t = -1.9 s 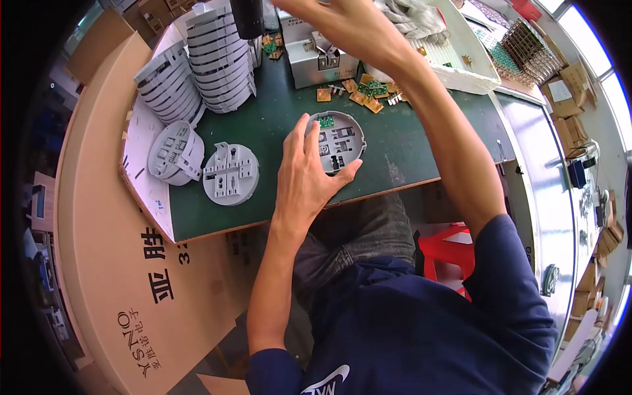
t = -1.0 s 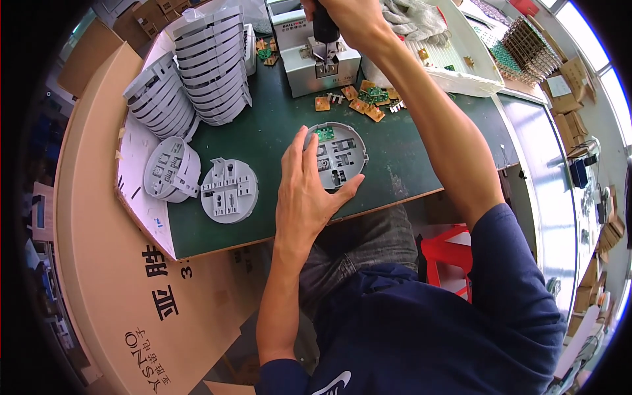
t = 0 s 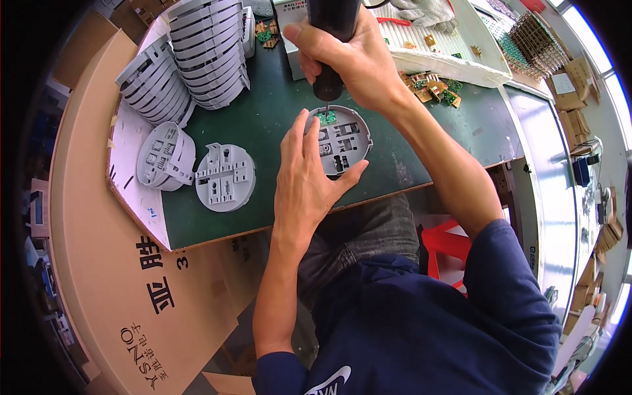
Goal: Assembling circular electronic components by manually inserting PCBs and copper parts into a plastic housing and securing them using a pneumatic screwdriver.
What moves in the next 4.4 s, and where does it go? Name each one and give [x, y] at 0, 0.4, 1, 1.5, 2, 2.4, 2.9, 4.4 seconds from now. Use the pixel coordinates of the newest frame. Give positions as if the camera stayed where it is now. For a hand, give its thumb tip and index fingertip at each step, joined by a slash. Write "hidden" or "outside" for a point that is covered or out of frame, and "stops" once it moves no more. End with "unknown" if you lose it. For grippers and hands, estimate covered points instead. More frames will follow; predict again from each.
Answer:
black pneumatic screwdriver: [333, 35] [330, 33] [301, 14] outside stops
round gray plastic housing: [338, 140] [340, 139] [334, 141] [330, 147] [540, 140] [551, 191] [561, 268] [561, 268]
round gray plastic housing: [225, 178] [225, 178] [226, 178] [253, 173] [256, 166] [260, 138] [285, 149] [305, 154]
small green and tan circuit board: hidden hidden hidden hidden hidden hidden [447, 95] [323, 131]
left hand: [363, 164]/[312, 119] [362, 161]/[319, 117] [262, 187]/[208, 170] [287, 195]/[227, 156] [272, 181]/[258, 133] [207, 121]/[264, 107] [253, 133]/[272, 133] [320, 146]/[320, 132]
right hand: [287, 21]/[303, 22] [283, 36]/[304, 36] outside [353, 181]/[327, 138] [555, 147]/[549, 138] [559, 171]/[567, 166] [449, 102]/[451, 88] [332, 145]/[323, 116]

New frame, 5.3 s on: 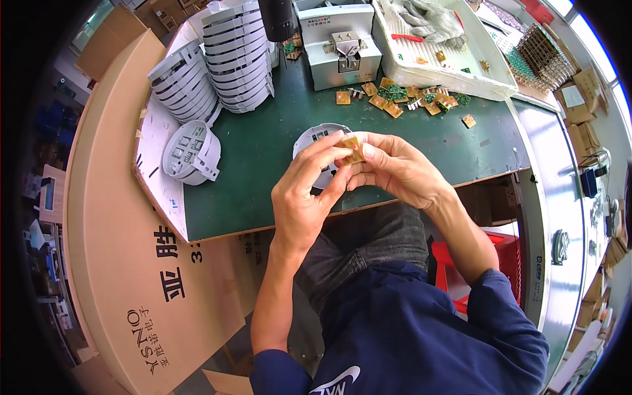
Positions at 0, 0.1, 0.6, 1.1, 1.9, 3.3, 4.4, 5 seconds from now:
black pneumatic screwdriver: [276, 18] [276, 18] [276, 18] [276, 18] [276, 18] [276, 18] [351, 18] [326, 57]
small green and tan circuit board: [351, 150] [353, 150] [361, 155] [363, 150] [342, 115] [322, 134] stops
left hand: [347, 168]/[343, 148] [342, 161]/[335, 142] [346, 169]/[344, 158] [346, 175]/[342, 165] [363, 183]/[292, 132] [356, 177]/[317, 138] stops
right hand: [365, 143]/[336, 145] [366, 147]/[340, 141] [365, 176]/[350, 144] [364, 171]/[353, 136] [346, 129]/[339, 106] [339, 123]/[324, 101] outside [282, 37]/[279, 20]

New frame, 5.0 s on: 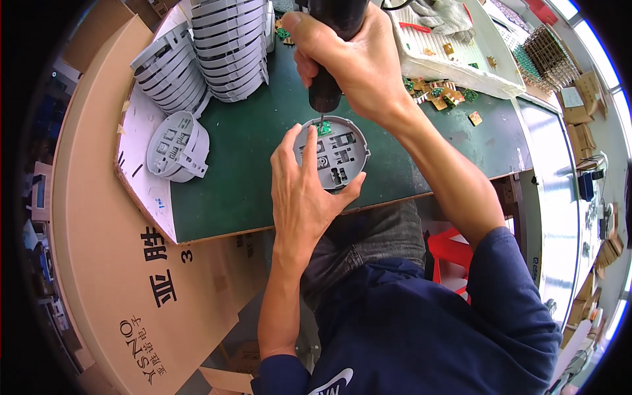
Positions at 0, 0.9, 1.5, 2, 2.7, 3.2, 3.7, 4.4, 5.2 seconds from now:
black pneumatic screwdriver: [333, 41] [313, 51] [316, 15] outside stops
round gray plastic housing: [332, 153] [333, 156] [333, 159] [354, 191] [558, 192] [572, 225] stops
round gray plastic housing: [173, 144] [173, 144] [173, 144] [173, 144] [176, 137] [218, 130] [318, 160] [282, 150] [334, 150]
right hand: [284, 15]/outside [262, 41]/[283, 48] outside [356, 178]/[339, 160] [567, 195]/[565, 196] [425, 119]/[429, 101] [406, 106]/[414, 97] [419, 101]/[405, 84] [388, 127]/[378, 104]

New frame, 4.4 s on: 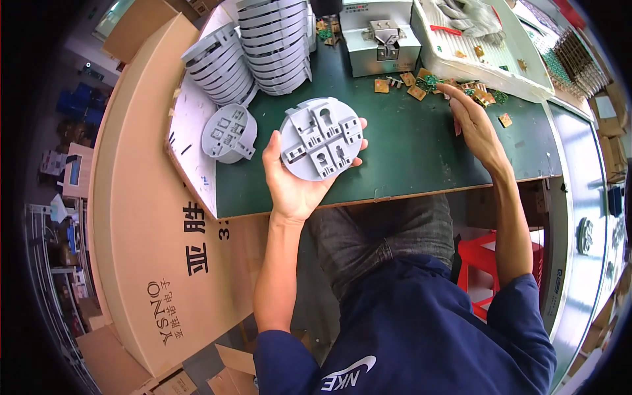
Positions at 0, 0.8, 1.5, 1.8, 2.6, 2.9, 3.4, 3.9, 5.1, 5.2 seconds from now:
black pneumatic screwdriver: [326, 7] [326, 7] [326, 7] [326, 7] [326, 7] [326, 7] [326, 7] [326, 7] [394, 4] [391, 2]
round gray plastic housing: [321, 139] [369, 144] stops
small green and tan circuit board: hidden [418, 115] [407, 133] [402, 136] [406, 140] [403, 141] [382, 117] [361, 122] stops
left hand: [267, 128]/[333, 106] [392, 168]/[363, 111] [397, 148]/[390, 134] [394, 147]/[386, 141] [384, 148]/[386, 136] [384, 149]/[384, 140] [383, 182]/[337, 115] [389, 175]/[348, 118] [390, 171]/[351, 125] unknown
right hand: [450, 101]/[437, 85] [418, 124]/[410, 102] [407, 148]/[399, 120] [402, 148]/[396, 121] [406, 152]/[395, 122] [404, 153]/[393, 126] [392, 125]/[385, 101] [371, 129]/[359, 110] outside outside

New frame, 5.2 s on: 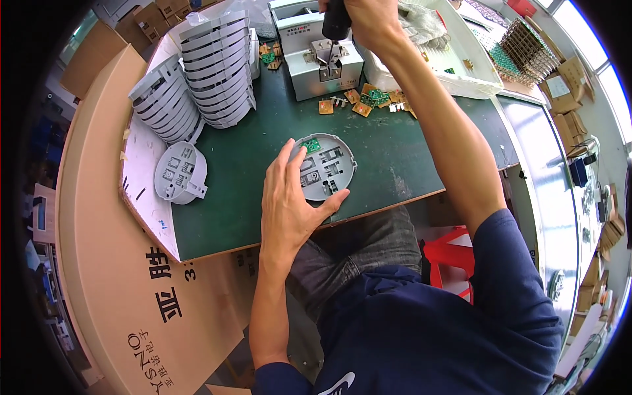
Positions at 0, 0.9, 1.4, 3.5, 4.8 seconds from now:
black pneumatic screwdriver: [337, 20] [310, 66] [297, 74] [261, 28] [261, 28]
round gray plastic housing: [323, 167] [323, 166] [325, 166] [535, 182] hidden
round gray plastic housing: [178, 171] [178, 171] [178, 171] [291, 153] [233, 230]
right hand: outside [267, 50]/[266, 23] [252, 69]/[273, 64] [547, 179]/[557, 177] [365, 128]/[359, 112]

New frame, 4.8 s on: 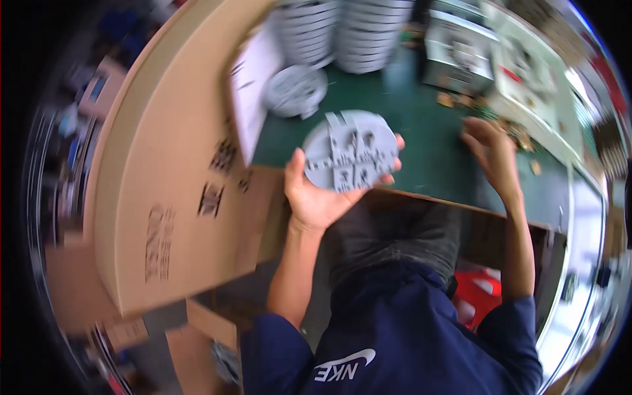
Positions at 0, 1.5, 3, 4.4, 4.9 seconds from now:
round gray plastic housing: [350, 151] outside stops
round gray plastic housing: [295, 90] [301, 87] [393, 117] [418, 139] [426, 141]
small green and tan circuit board: hidden [452, 145] [459, 133] [467, 135] [460, 148]
left hand: [291, 147]/[371, 122] [313, 110]/[294, 65] [343, 90]/[407, 93] [424, 164]/[420, 119] [448, 157]/[449, 139]
right hand: [469, 137]/[470, 121] [457, 156]/[459, 136] [462, 148]/[465, 126] [464, 151]/[467, 131] [459, 160]/[457, 137]

